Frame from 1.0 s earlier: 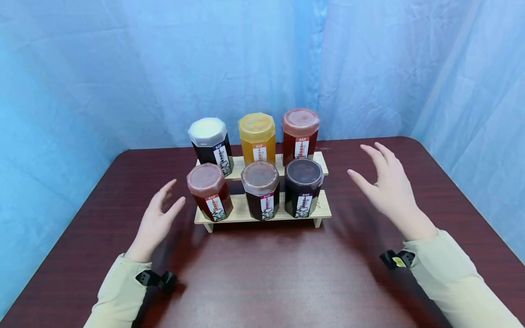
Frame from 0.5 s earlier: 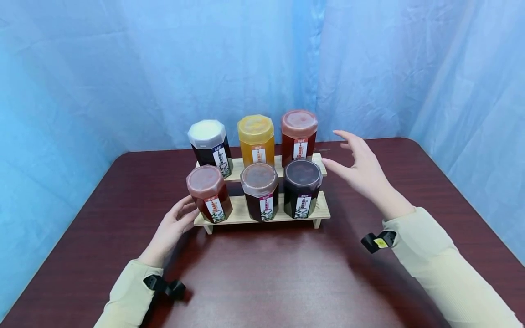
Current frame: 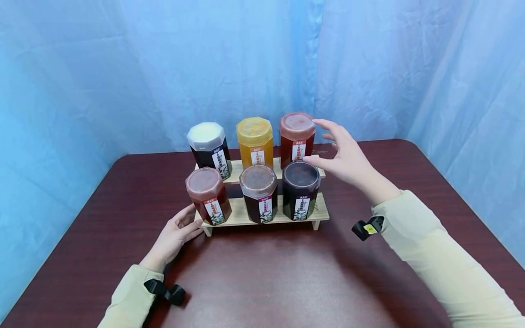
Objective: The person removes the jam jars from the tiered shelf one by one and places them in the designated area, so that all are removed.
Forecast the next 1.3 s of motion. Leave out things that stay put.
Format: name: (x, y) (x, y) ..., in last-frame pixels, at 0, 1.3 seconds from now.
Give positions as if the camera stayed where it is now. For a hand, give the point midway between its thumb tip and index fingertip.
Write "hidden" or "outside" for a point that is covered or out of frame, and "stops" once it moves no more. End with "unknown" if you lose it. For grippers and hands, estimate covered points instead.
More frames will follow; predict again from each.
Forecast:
right hand: (311, 139) (298, 137)

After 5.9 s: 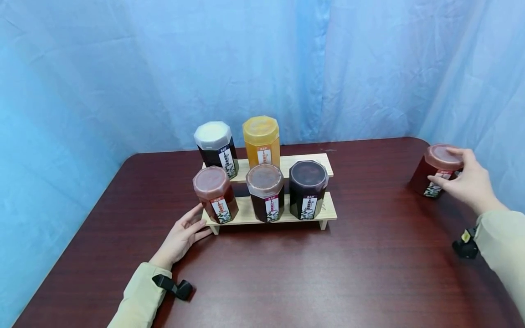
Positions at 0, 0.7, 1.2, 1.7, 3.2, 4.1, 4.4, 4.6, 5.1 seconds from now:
right hand: (441, 163) (447, 162) (445, 162) (452, 162) (395, 175) (356, 162) (347, 152) (336, 148) (299, 135)

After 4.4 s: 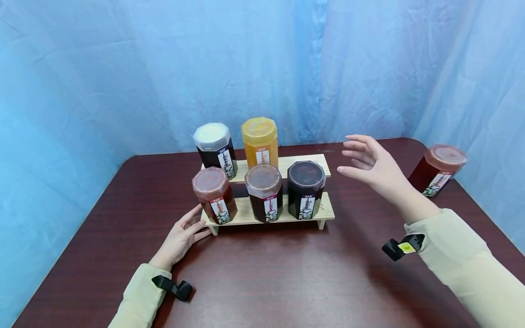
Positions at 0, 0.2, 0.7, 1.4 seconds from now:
right hand: (344, 152) (333, 148) (297, 136) (264, 139)

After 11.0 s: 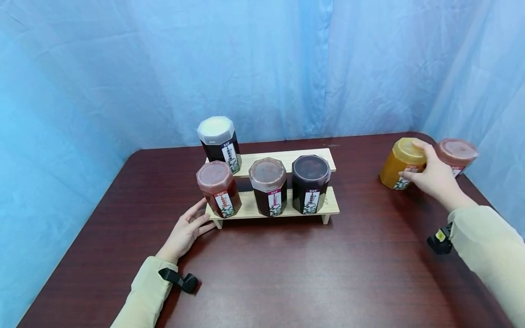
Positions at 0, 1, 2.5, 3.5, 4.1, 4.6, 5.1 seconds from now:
right hand: (409, 156) (415, 157) (351, 156) (301, 145) (277, 149) (261, 153) (248, 152)

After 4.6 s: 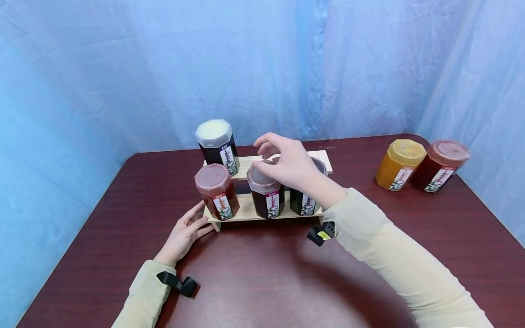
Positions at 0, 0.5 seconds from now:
right hand: (258, 156) (246, 154)

